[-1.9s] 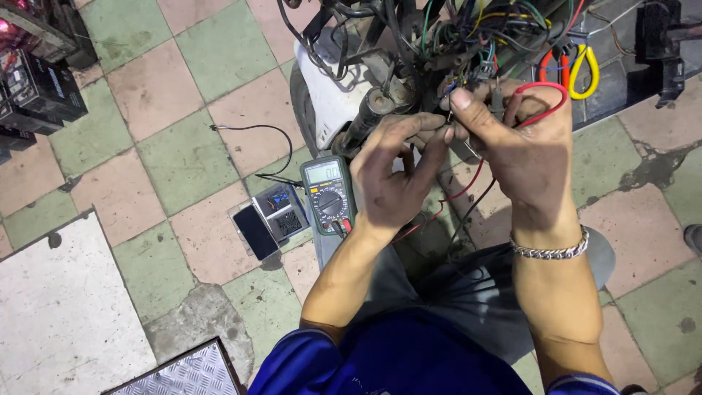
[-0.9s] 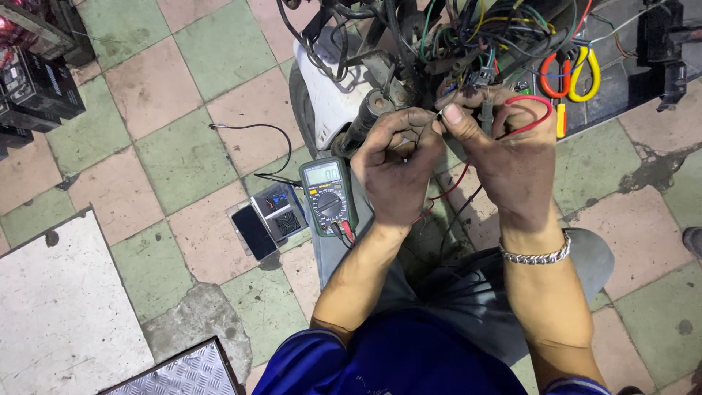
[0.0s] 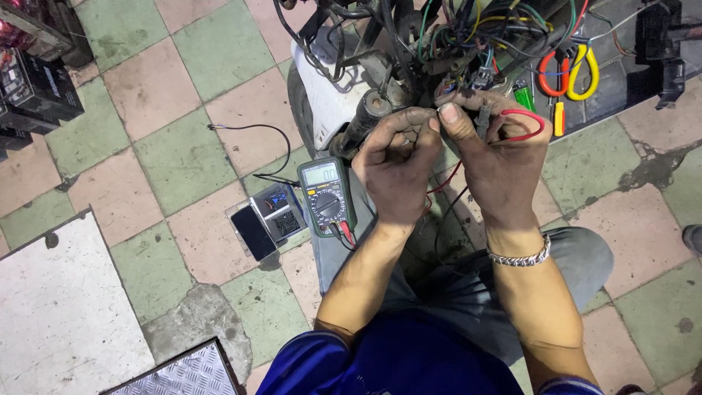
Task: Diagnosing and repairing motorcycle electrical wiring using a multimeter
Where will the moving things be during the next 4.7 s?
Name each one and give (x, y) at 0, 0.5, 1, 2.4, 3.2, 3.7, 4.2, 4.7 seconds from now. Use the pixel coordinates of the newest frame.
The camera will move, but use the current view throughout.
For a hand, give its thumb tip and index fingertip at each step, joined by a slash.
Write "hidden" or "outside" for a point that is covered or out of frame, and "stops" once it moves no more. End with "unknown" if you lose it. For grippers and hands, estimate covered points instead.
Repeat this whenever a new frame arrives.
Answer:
red and black multimeter probes: (488, 123) (486, 131) (484, 135) (541, 167) (433, 228) stops
black connector with wires: (439, 104) (440, 106) (439, 105) (481, 98) (461, 97) (432, 85) (438, 88) (441, 88)
left hand: (432, 127)/(424, 118) (433, 128)/(429, 117) (433, 126)/(431, 117) (475, 116)/(468, 100) (458, 115)/(451, 103) (415, 99)/(414, 73) (422, 97)/(427, 86) (423, 96)/(433, 89)
right hand: (446, 113)/(457, 107) (441, 115)/(452, 105) (441, 114)/(454, 105) (522, 172)/(529, 159) (501, 158)/(495, 139) (468, 89)/(454, 76) (460, 96)/(447, 69) (467, 93)/(447, 74)

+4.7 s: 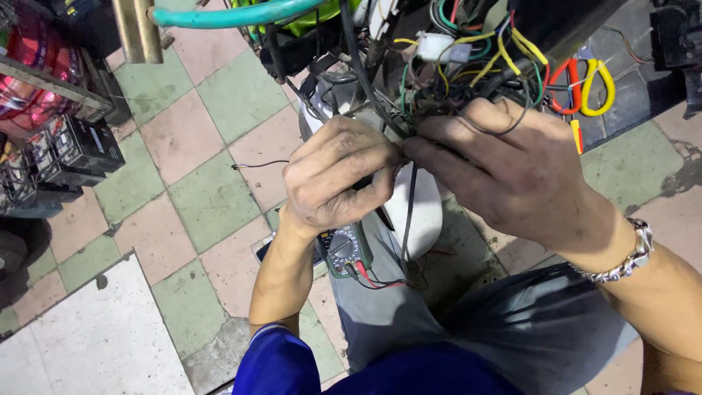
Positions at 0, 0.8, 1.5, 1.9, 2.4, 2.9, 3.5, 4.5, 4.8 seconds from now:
black connector with wires: (403, 151) (405, 149) (405, 149) (407, 153) (410, 156) (409, 160) (415, 167) (426, 161) (428, 166)
blue connector with yellow and white wires: (472, 151) (472, 151) (472, 151) (472, 151) (472, 151) (472, 151) (472, 151) (461, 164) (462, 168)
left hand: (389, 157)/(393, 155) (395, 154)/(392, 148) (396, 158)/(393, 148) (397, 154)/(392, 152) (401, 153)/(394, 155) (399, 161)/(397, 156) (399, 165)/(396, 138) (408, 148)/(408, 135) (419, 162)/(412, 142)
right hand: (429, 154)/(405, 140) (433, 153)/(413, 142) (432, 159)/(413, 135) (432, 153)/(416, 137) (435, 153)/(419, 136) (433, 168)/(415, 147) (470, 185)/(492, 184) (428, 173)/(445, 153) (431, 173)/(449, 157)

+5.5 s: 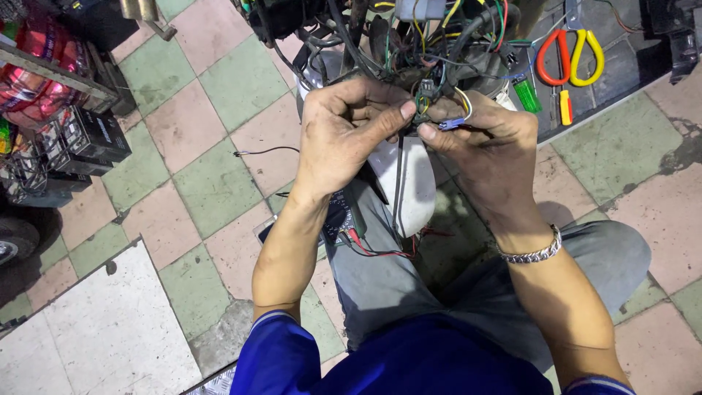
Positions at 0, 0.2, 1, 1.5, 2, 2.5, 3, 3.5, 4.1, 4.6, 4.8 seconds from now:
black connector with wires: (419, 122) (421, 123) (424, 118) (426, 116) (428, 120) (428, 122) (432, 119) (434, 110) stops
blue connector with yellow and white wires: (451, 124) (451, 123) (452, 117) (448, 119) (454, 121) (456, 120) (465, 116) (474, 103) (459, 117) (460, 118) (450, 120)
left hand: (408, 111)/(401, 100) (411, 114)/(406, 109) (412, 108)/(395, 85) (412, 101)/(410, 91) (418, 100)/(406, 90) (419, 105)/(409, 89) (419, 100)/(412, 92) (422, 97)/(413, 91) (403, 85)/(409, 77) stops
right hand: (418, 126)/(437, 112) (426, 137)/(434, 113) (430, 131)/(433, 108) (429, 132)/(437, 106) (434, 138)/(442, 111) (437, 137)/(444, 109) (448, 129)/(449, 101) (456, 114)/(449, 86) (442, 130)/(447, 92) stops

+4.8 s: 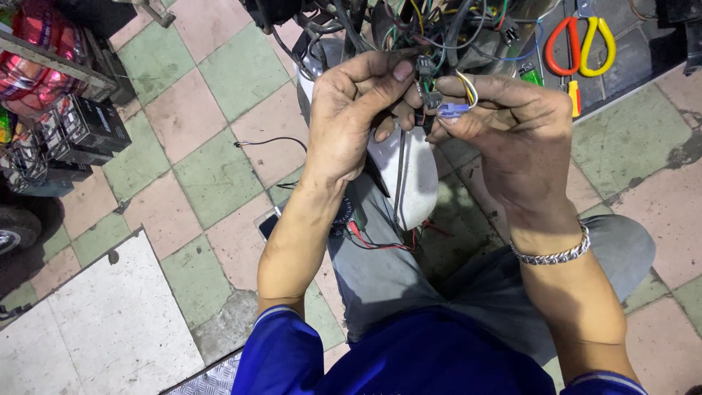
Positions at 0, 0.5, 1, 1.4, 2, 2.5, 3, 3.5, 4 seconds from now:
black connector with wires: (432, 102) (420, 99) (415, 110) (415, 95) (418, 96) (422, 98) (430, 103) (437, 103) (436, 103)
blue connector with yellow and white wires: (453, 110) (439, 101) (463, 89) (517, 45) (518, 49) (519, 52) (500, 77) (482, 97) (480, 99)
left hand: (402, 76)/(411, 67) (398, 83)/(404, 80) (401, 94)/(399, 82) (397, 83)/(390, 70) (402, 86)/(394, 71) (405, 89)/(398, 72) (415, 94)/(403, 75) (418, 100)/(405, 73) (418, 103)/(397, 79)
right hand: (449, 122)/(451, 82) (431, 116)/(436, 79) (444, 108)/(435, 90) (505, 44)/(438, 78) (502, 54)/(441, 73) (504, 55)/(445, 72) (444, 112)/(447, 80) (452, 110)/(458, 82) (453, 111)/(457, 81)

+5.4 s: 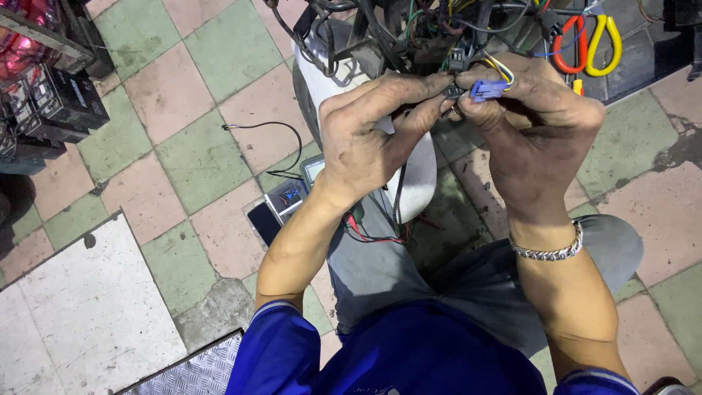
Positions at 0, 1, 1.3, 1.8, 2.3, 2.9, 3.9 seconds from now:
black connector with wires: (454, 92) (452, 101) stops
blue connector with yellow and white wires: (488, 90) (491, 102) (493, 107) (496, 112) (495, 110) (495, 112) (489, 100)
left hand: (446, 110)/(438, 88) (442, 116)/(438, 92) (442, 117)/(437, 86) (426, 112)/(410, 78) (430, 111)/(418, 86) (432, 122)/(435, 99) (441, 132)/(435, 87)
right hand: (458, 102)/(476, 72) (457, 109)/(484, 72) (454, 115)/(484, 84) (458, 117)/(492, 89) (459, 115)/(490, 87) (459, 113)/(493, 91) (459, 109)/(486, 91)

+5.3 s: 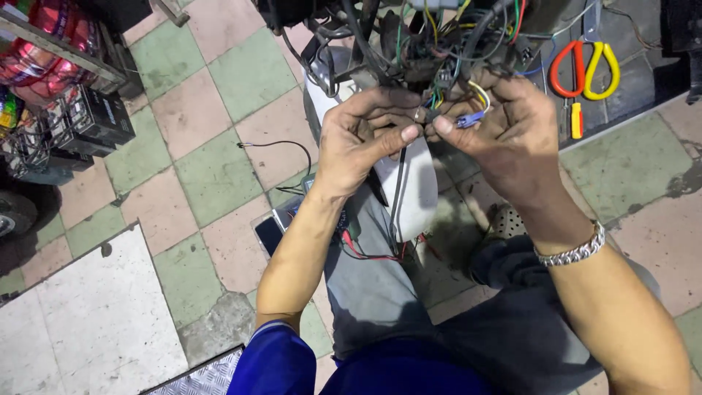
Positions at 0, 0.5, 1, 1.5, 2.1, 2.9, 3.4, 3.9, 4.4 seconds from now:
blue connector with yellow and white wires: (469, 120) (473, 124) (477, 123) (480, 128) (483, 138) (475, 134) (473, 134) (473, 134) (467, 132)
left hand: (414, 136)/(413, 101) (419, 133)/(418, 98) (419, 129)/(420, 100) (420, 127)/(421, 107) (419, 128)/(422, 114) (418, 136)/(416, 117) (416, 139)/(417, 114) (420, 142)/(419, 113) (412, 138)/(404, 112)
right hand: (444, 131)/(463, 88) (451, 139)/(473, 90) (446, 131)/(481, 91) (442, 128)/(465, 109) (448, 128)/(461, 102) (445, 129)/(461, 95) (444, 136)/(460, 125) (443, 133)/(461, 112) (448, 146)/(454, 111)

